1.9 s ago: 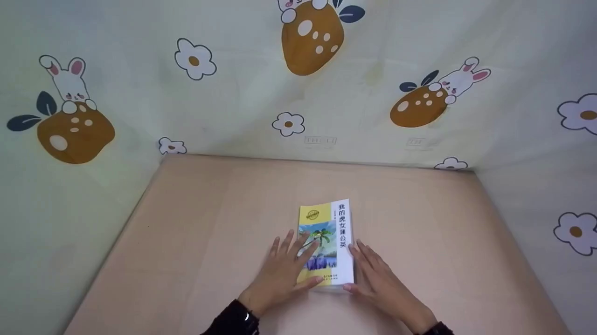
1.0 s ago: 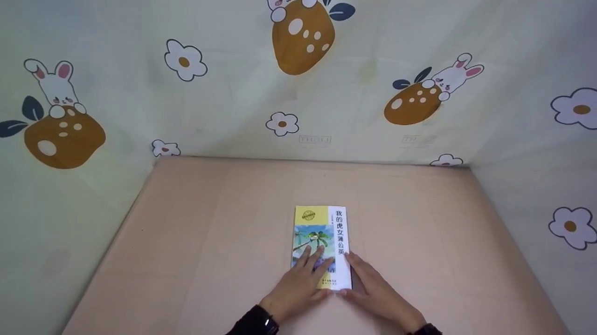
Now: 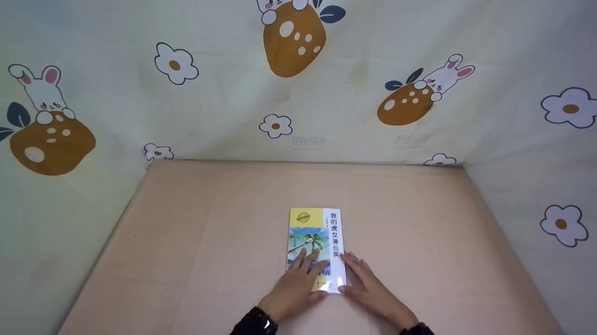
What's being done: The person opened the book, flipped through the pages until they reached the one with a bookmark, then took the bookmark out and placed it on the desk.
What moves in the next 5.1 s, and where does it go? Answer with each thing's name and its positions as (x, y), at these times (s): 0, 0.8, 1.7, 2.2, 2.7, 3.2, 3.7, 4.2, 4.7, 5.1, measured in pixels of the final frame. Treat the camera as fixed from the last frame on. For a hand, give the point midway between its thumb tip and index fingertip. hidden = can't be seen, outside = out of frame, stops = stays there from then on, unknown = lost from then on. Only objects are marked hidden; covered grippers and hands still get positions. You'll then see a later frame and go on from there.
paperback book with yellow and white cover: (315, 249) (316, 249) (317, 247) (316, 245) (316, 247) (313, 247) (304, 246) (298, 246) stops
left hand: (324, 280) (323, 281) (321, 277) (319, 274) (312, 261) (283, 249) (272, 257) (289, 272) (309, 275) (314, 280)

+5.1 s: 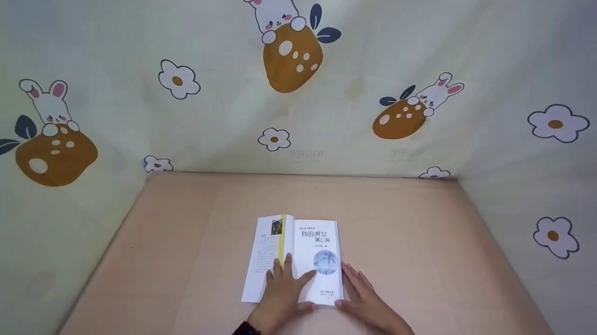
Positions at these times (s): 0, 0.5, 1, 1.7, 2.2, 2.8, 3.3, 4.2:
left hand: (312, 293) (313, 294) (312, 293) (302, 283) (290, 267) (271, 273) (248, 280) (288, 288)

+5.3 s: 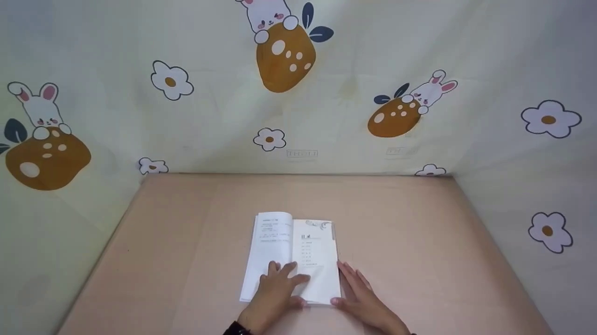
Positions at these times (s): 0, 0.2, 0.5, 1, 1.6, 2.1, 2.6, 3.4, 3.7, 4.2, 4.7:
left hand: (304, 295) (300, 294) (295, 288) (285, 272) (266, 276) (258, 281) (251, 286) (247, 281) (245, 280) (263, 267) (281, 277)

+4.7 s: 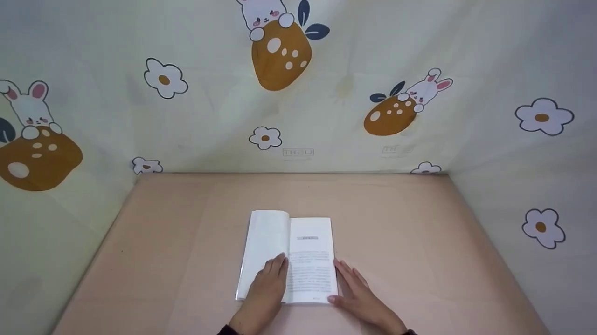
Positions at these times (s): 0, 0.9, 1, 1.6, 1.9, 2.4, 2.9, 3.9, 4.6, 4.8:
left hand: (278, 277) (299, 287) (301, 289) (301, 292) (298, 291) (287, 277) (274, 273) (247, 286) (250, 278) (260, 276)

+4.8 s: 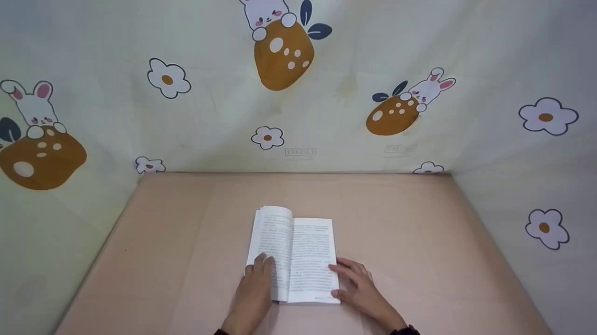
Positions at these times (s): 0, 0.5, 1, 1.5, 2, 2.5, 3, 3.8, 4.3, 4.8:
left hand: (262, 275) (284, 289) (305, 291) (306, 293) (306, 292) (306, 291) (303, 290) (299, 284) (296, 279) (283, 274)

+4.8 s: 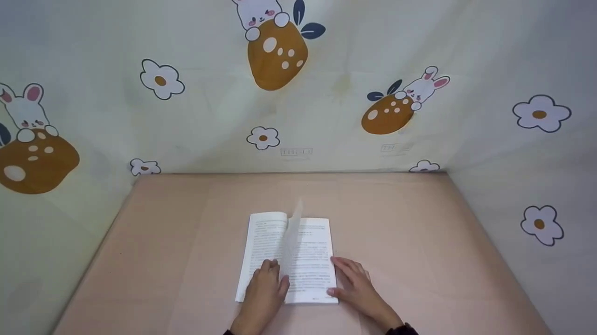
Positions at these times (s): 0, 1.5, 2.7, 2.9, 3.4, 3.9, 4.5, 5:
left hand: (280, 274) (266, 269) (305, 296) (305, 296) (304, 295) (301, 293) (294, 292) (291, 292)

